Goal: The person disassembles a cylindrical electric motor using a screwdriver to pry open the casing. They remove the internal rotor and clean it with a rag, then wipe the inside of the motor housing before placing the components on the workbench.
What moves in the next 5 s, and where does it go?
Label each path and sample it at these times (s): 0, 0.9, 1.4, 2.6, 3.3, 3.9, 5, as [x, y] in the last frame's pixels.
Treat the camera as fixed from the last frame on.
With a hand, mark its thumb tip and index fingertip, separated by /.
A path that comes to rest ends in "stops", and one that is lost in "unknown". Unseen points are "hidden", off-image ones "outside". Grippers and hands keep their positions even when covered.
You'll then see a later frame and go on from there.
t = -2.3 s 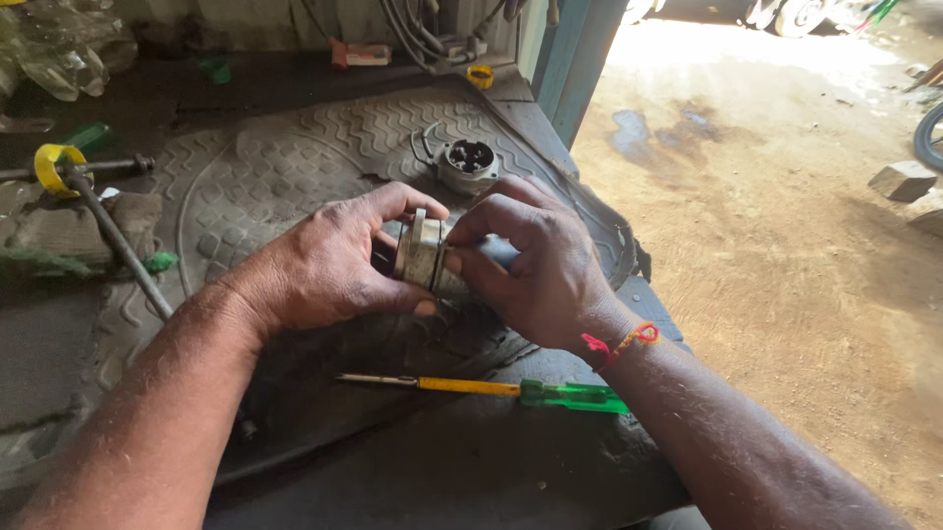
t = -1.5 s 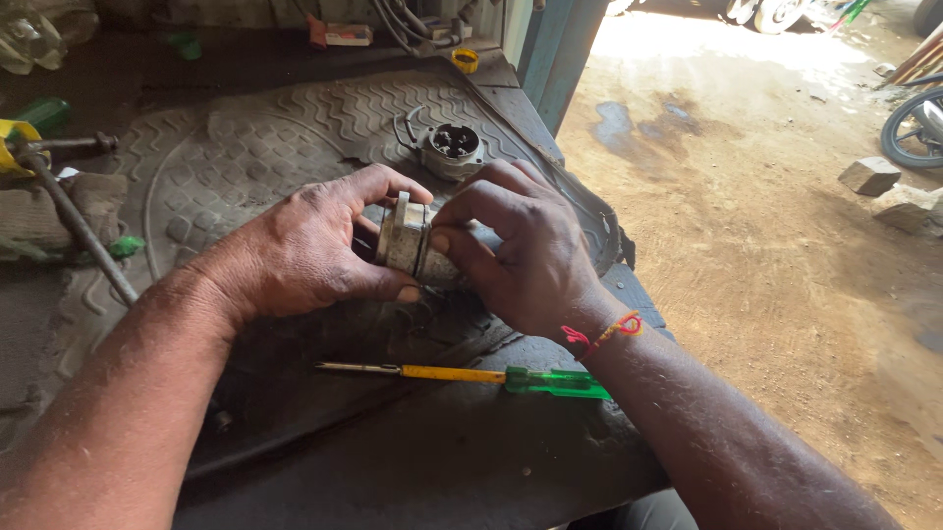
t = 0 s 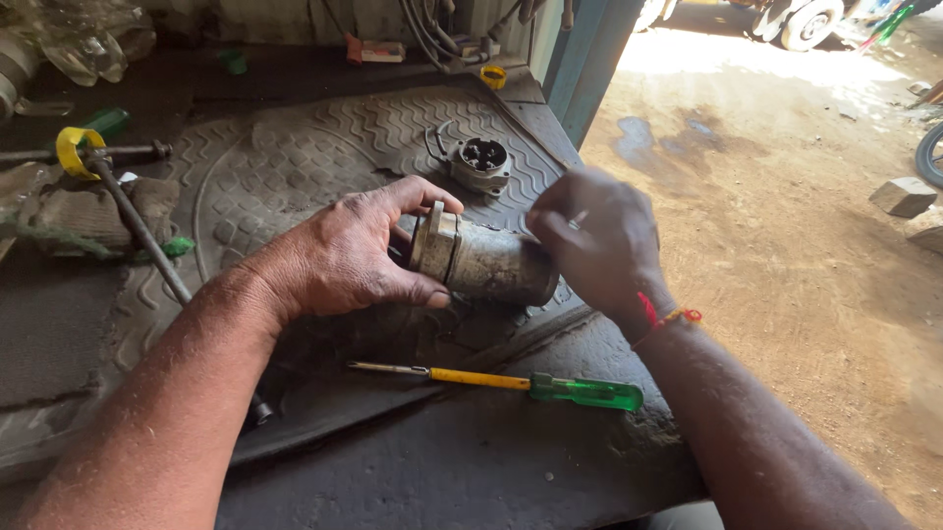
round metal motor end cap with brushes: [432, 244] [430, 245] [349, 209] [320, 221] [309, 207] [298, 215] [297, 209]
cylindrical metal motor housing: [501, 266] [483, 262] [484, 268] [501, 241] [506, 243] [571, 193] [472, 245]
ribbed rotor with copper windings: hidden hidden [437, 262] [495, 237] [501, 238] [589, 175] [491, 241]
left hand: [452, 308]/[464, 207] [438, 311]/[460, 212] [370, 266]/[378, 180] [321, 280]/[341, 193] [304, 261]/[311, 172] [319, 221]/[300, 104] [451, 316]/[470, 155]
right hand: [539, 216]/[543, 217] [463, 320]/[466, 224] [473, 323]/[474, 228] [479, 294]/[504, 200] [483, 297]/[505, 204] [524, 231]/[562, 162] [444, 312]/[474, 194]

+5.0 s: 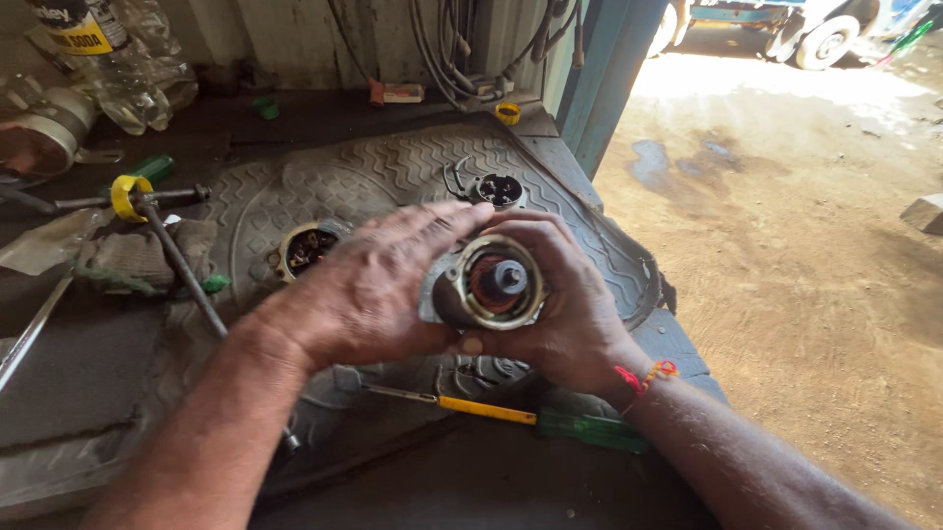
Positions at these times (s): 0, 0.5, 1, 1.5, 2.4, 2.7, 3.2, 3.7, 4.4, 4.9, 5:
cylindrical metal motor housing: [483, 286] [477, 298] [475, 289] [464, 293] [462, 287] [469, 281] [455, 270] [456, 267] [462, 273] stops
left hand: [464, 353]/[481, 197] [476, 358]/[492, 239] [482, 352]/[485, 266] [481, 355]/[479, 264] [474, 336]/[467, 262] [454, 300]/[470, 239] [433, 280]/[450, 221] [428, 257]/[450, 217] [428, 269]/[457, 224] [437, 273]/[460, 231] [440, 274]/[459, 231]
right hand: [457, 351]/[484, 236] [455, 372]/[481, 228] [572, 234]/[560, 209] [490, 298]/[493, 245] [489, 297]/[504, 255] [612, 204]/[573, 212] [567, 224]/[551, 253] [485, 306]/[509, 281] [483, 297]/[506, 295] [479, 303]/[504, 302] [479, 304]/[509, 309]

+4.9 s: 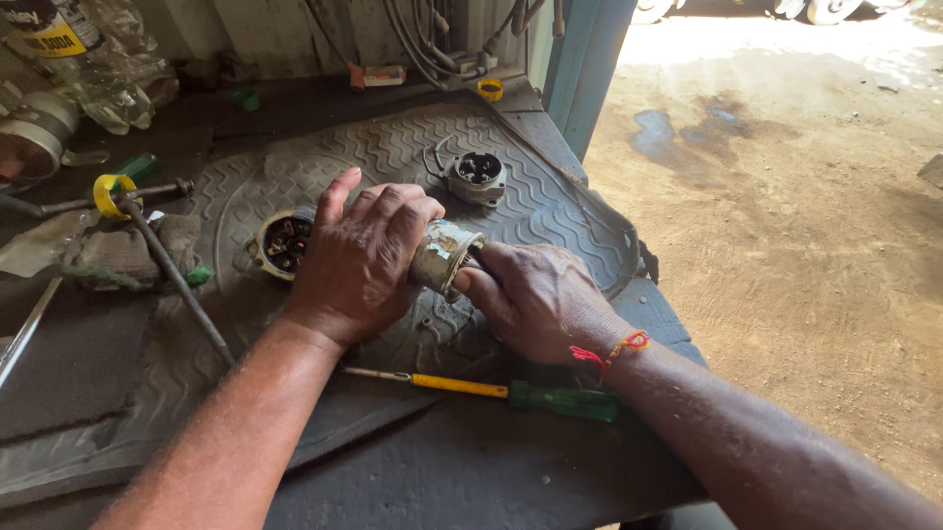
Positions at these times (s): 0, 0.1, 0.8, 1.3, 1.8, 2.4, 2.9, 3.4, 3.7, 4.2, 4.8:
cylindrical metal motor housing: [441, 256] [441, 256] [443, 257] [440, 260] [422, 247] [383, 212] [388, 232] [361, 166] [393, 165] [394, 175] [394, 187]
ribbed rotor with copper windings: [471, 259] [472, 260] [476, 278] [486, 286] [556, 308] [602, 284] [607, 290] [599, 289] [589, 301] [614, 268] [623, 262]
left hand: [416, 252]/[433, 208] [419, 253]/[433, 208] [420, 246]/[435, 207] [411, 247]/[436, 209] [421, 260]/[409, 198] [412, 244]/[374, 172] [421, 260]/[387, 173] [386, 215]/[345, 144] [393, 212]/[374, 146] [451, 191]/[440, 155] [452, 329]/[454, 325]
right hand: [457, 279]/[485, 277] [457, 281]/[490, 284] [496, 301]/[528, 308] [513, 315]/[552, 328] [621, 314]/[613, 341] [684, 293]/[651, 340] [690, 290]/[651, 326] [684, 290]/[655, 333] [671, 307]/[638, 332] [704, 288]/[660, 317] [709, 276]/[663, 310]

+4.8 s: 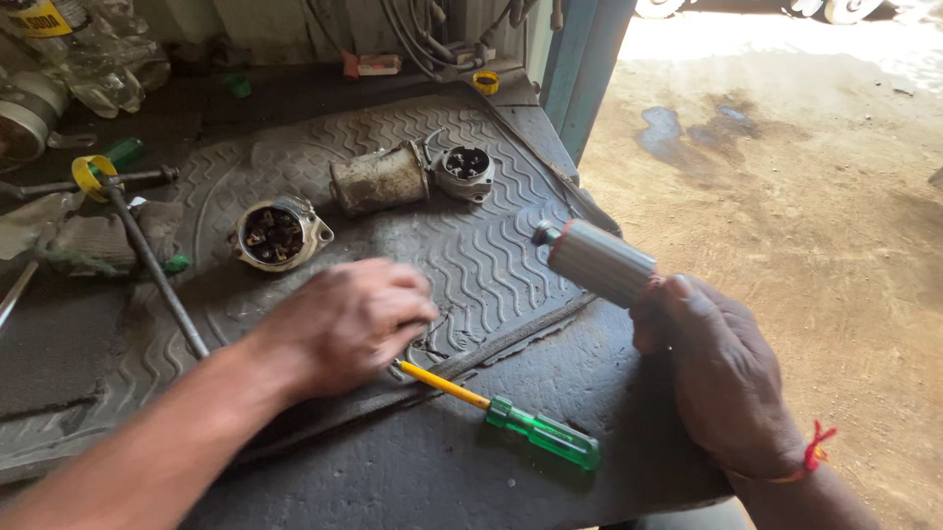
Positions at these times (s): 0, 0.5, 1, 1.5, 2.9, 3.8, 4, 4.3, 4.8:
ribbed rotor with copper windings: [601, 264] [472, 255] [488, 263] stops
dirty brown rag: [111, 238] [111, 238] [111, 238] [111, 238] [111, 238] [102, 29] [451, 149] [462, 150] [466, 168]
left hand: [427, 326]/[430, 322] [372, 285]/[374, 267] [377, 299]/[380, 271] [376, 291]/[379, 258] [239, 205]/[228, 178] [221, 107]/[207, 116] [400, 99]/[392, 114] [418, 129]/[407, 142] [485, 183]/[479, 153]
right hand: [688, 281]/[641, 314] [524, 265]/[540, 277] [556, 311]/[546, 250] [595, 269]/[592, 222] [547, 147]/[574, 121] [575, 113]/[569, 100] [511, 149]/[489, 122] [483, 163]/[494, 126] [493, 166]/[498, 95]

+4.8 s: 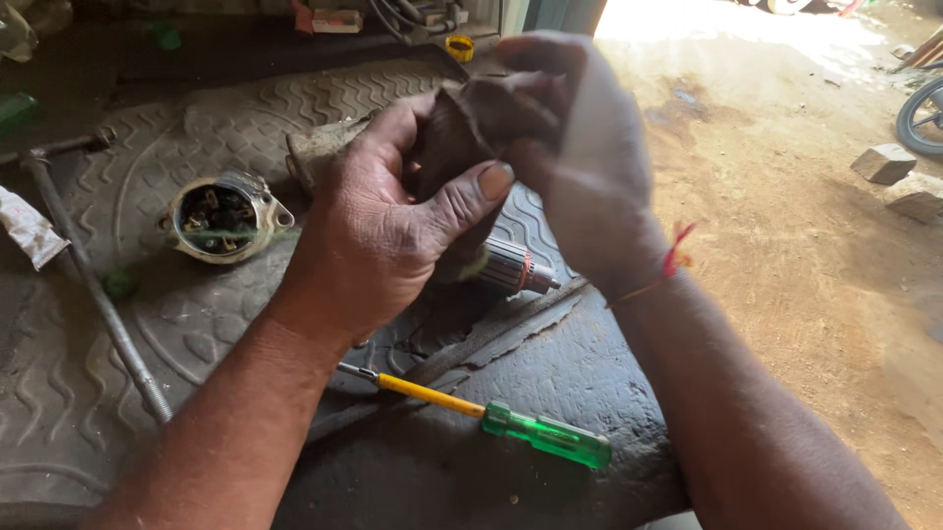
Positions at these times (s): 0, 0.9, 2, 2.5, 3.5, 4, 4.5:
ribbed rotor with copper windings: [505, 265] [505, 265] [474, 261] [461, 278] [461, 278] [482, 282] [461, 227]
dirty brown rag: [471, 147] [450, 107] [697, 172] [627, 150] [663, 150] [582, 183] [599, 220]
left hand: [489, 167]/[480, 129] [394, 103]/[389, 85] [483, 301]/[486, 165] [447, 217]/[452, 181] [429, 146]/[422, 98] [498, 331]/[485, 258] [486, 272]/[462, 204]
right hand: [490, 145]/[498, 56] [555, 61]/[515, 60] [784, 87]/[772, 110] [644, 107]/[647, 82] [689, 100]/[706, 64] [591, 130]/[589, 128] [631, 179]/[627, 169]

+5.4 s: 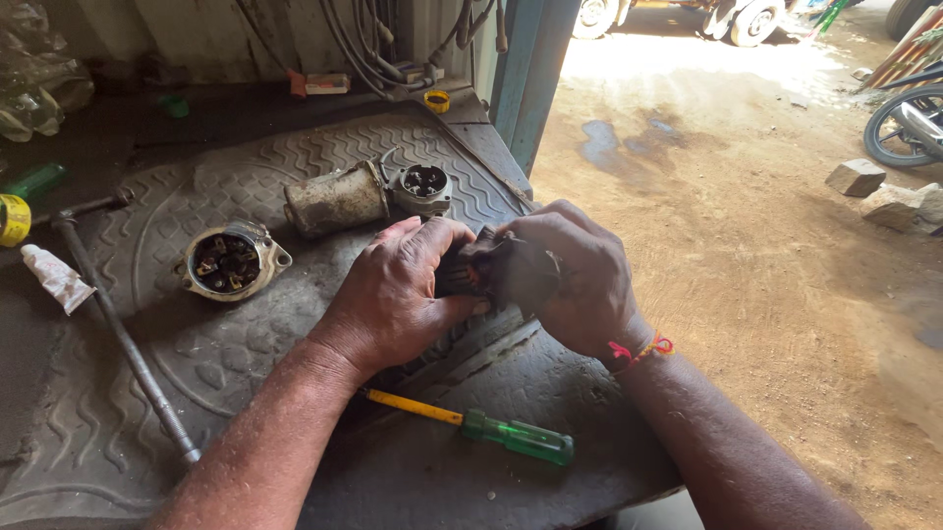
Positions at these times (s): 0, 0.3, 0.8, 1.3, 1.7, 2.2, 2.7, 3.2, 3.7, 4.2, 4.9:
ribbed rotor with copper windings: [458, 272] [442, 254] [443, 264] [446, 267] [441, 258] [450, 269] [448, 268] [451, 270] [458, 272] [447, 262] [444, 266]
dirty brown rag: [519, 269] [568, 239] [493, 235] [497, 235] [497, 244] [497, 225] [483, 244] [477, 244] [491, 244] [499, 214] [466, 231]
left hand: [482, 302]/[466, 243] [465, 286]/[441, 235] [463, 297]/[451, 242] [460, 301]/[453, 243] [454, 285]/[440, 240] [455, 290]/[453, 241] [459, 298]/[455, 239] [457, 302]/[457, 243] [458, 303]/[467, 243] [459, 283]/[450, 235] [452, 294]/[454, 233]
right hand: [519, 267]/[510, 231] [545, 231]/[542, 204] [484, 282]/[492, 243] [486, 278]/[491, 251] [512, 281]/[504, 247] [527, 240]/[536, 242] [483, 282]/[494, 244] [485, 262]/[493, 250] [491, 244]/[504, 244] [502, 257]/[500, 234] [494, 255]/[490, 244]

